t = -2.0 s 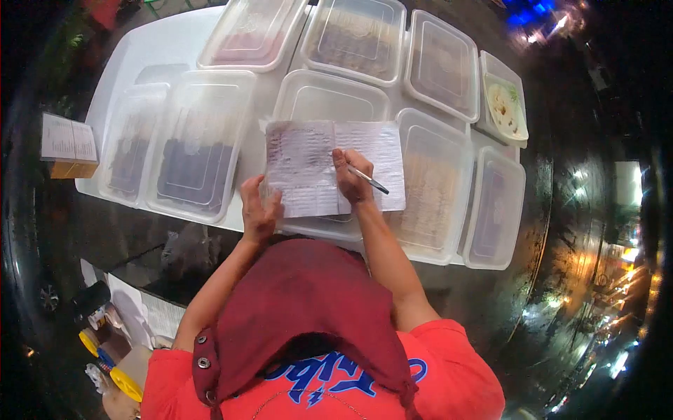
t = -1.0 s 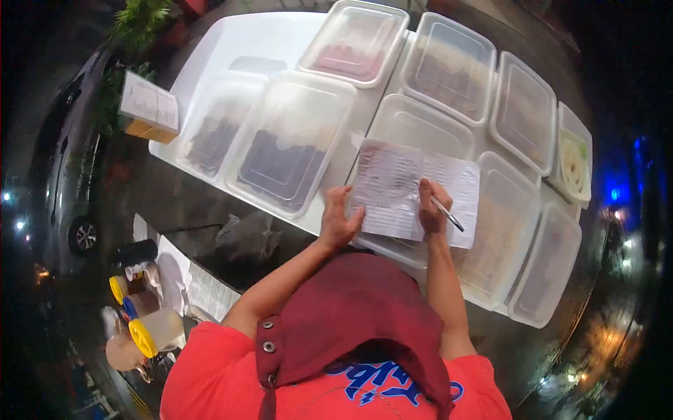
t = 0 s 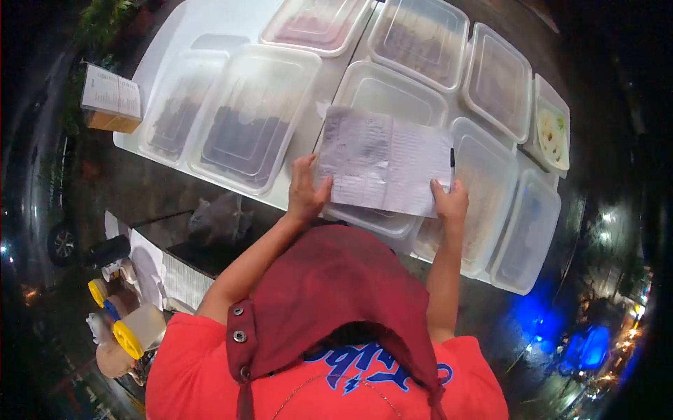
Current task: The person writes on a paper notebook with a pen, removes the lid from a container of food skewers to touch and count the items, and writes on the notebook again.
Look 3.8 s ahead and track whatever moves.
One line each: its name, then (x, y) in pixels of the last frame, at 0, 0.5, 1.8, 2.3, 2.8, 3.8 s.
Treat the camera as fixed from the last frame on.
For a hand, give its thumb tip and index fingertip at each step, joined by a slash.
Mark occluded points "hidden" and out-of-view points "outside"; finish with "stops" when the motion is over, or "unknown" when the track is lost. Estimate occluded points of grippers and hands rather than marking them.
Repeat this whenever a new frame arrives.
ballpoint pen with black cap: (452, 172) (479, 175) (380, 195) stops
left hand: (329, 179)/(315, 155) (351, 205)/(360, 192) (345, 201)/(343, 197) stops
right hand: (435, 182)/(446, 184) (460, 164)/(456, 159) (351, 172)/(362, 184) stops

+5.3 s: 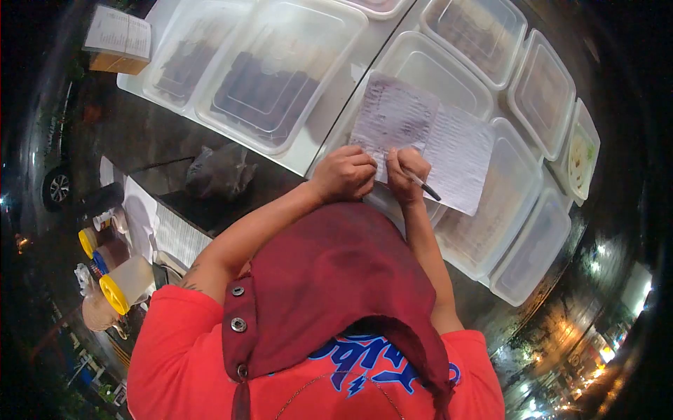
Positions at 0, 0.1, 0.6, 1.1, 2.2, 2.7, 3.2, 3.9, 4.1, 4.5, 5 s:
ballpoint pen with black cap: (417, 182) (416, 181) (421, 179) (440, 178) (437, 162) (442, 164) (440, 158) (437, 156) (438, 157) (440, 160) (490, 199)
left hand: (371, 178)/(370, 173) (370, 179)/(370, 173) (371, 180)/(370, 174) (371, 177)/(370, 171) (189, 110)/(187, 96) (181, 108)/(185, 95) (175, 110)/(178, 94) (174, 109)/(181, 94) (184, 112)/(187, 94) (194, 114)/(194, 94) (196, 111)/(194, 95)
right hand: (392, 150)/(400, 165) (391, 148)/(399, 165) (393, 148)/(403, 166) (405, 146)/(412, 165) (417, 135)/(410, 150) (418, 135)/(413, 147) (417, 127)/(410, 144) (416, 122)/(405, 140) (415, 125)/(403, 142) (414, 123)/(403, 138) (480, 190)/(489, 196)

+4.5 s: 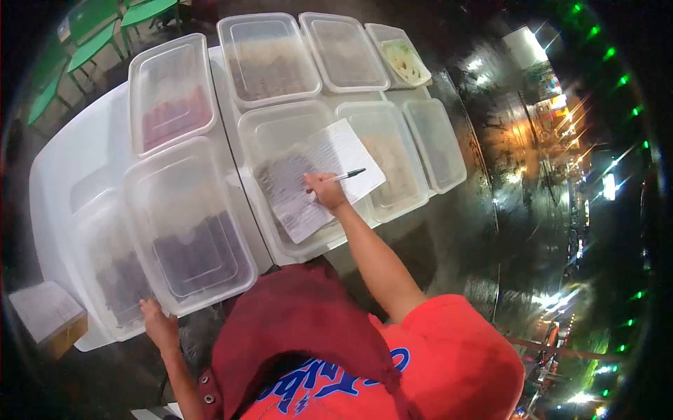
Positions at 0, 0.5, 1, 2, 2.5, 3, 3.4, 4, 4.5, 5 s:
handwritten paper notebook: (319, 178) (317, 180) (321, 179) (334, 147) (312, 150) stops
ballpoint pen with black cap: (338, 178) (382, 161) (388, 168) (410, 160) (337, 192) (225, 245) (183, 180) (162, 191) (178, 181) (166, 199)
large translucent plastic lid: (190, 227) (190, 227) (190, 227) (190, 227) (190, 227) (187, 233) (110, 297) (112, 322) (141, 280) (118, 305)
skewer of dark brown cubes: hidden hidden hidden hidden hidden hidden (208, 245) (205, 243) (209, 238) (190, 247)
left hand: (170, 315)/(155, 303) (168, 312)/(156, 303) (164, 286)/(151, 273) (222, 301)/(213, 275) (188, 291)/(179, 284) (157, 294)/(152, 291) (128, 343)/(132, 324) (142, 361)/(141, 332) (145, 338)/(146, 329) (147, 346)/(146, 334)
right hand: (303, 176)/(305, 190) (373, 164)/(380, 160) (369, 176)/(380, 174) (401, 150)/(398, 153) (277, 230)/(283, 230) (233, 279)/(243, 279) (193, 198)/(202, 197) (179, 209)/(184, 207) (180, 199)/(194, 194) (177, 215)/(182, 215)

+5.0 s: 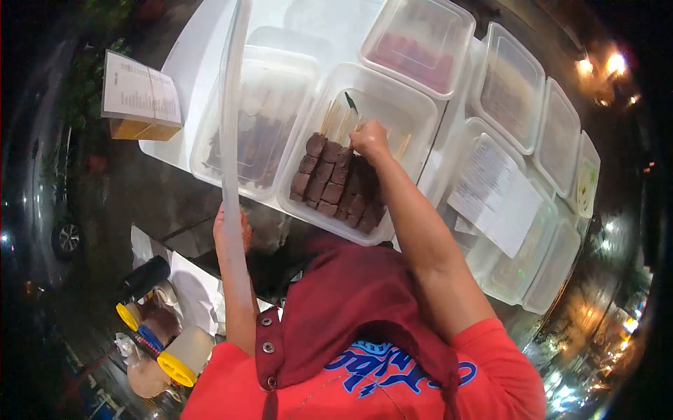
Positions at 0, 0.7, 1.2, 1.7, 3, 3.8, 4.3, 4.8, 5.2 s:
handwritten paper notebook: (495, 194) (495, 194) (495, 194) (495, 194) (495, 194) (499, 197) (504, 205) (503, 205) (503, 213)
ballpoint pen with black cap: (355, 112) (389, 127) (386, 97) (362, 114) (479, 155) (496, 220) (526, 225) (480, 234) (480, 247)
large translucent plastic lid: (232, 152) (245, 152) (239, 162) (257, 158) (360, 156) stops
skewer of dark brown cubes: (342, 168) (370, 181) (369, 172) (355, 179) hidden hidden hidden hidden hidden
left hand: (226, 209)/(235, 198) (238, 200)/(246, 189) (236, 207)/(240, 195) (232, 202)/(237, 192) (283, 173)/(282, 165) (288, 176)/(283, 159) (456, 242)/(474, 229) (458, 264)/(472, 251) (445, 251)/(454, 240)
right hand: (354, 134)/(357, 138) (405, 139)/(404, 136) (392, 124)/(393, 126) (370, 132)/(373, 131) (459, 160)/(455, 165) (485, 227)/(498, 219) (510, 212)/(506, 207) (482, 240)/(487, 226) (485, 248)/(485, 240)

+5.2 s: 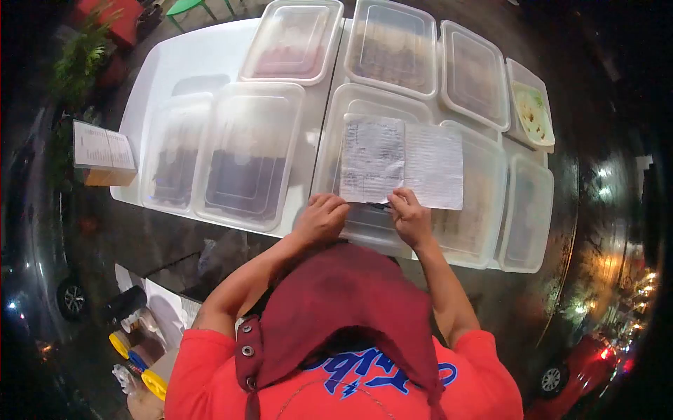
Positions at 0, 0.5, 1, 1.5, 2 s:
ballpoint pen with black cap: (387, 206) (411, 170) (400, 190) stops
left hand: (344, 220)/(348, 205) (354, 217)/(361, 196) stops
right hand: (394, 205)/(390, 196) (388, 159)/(382, 178) (372, 174)/(378, 183) stops

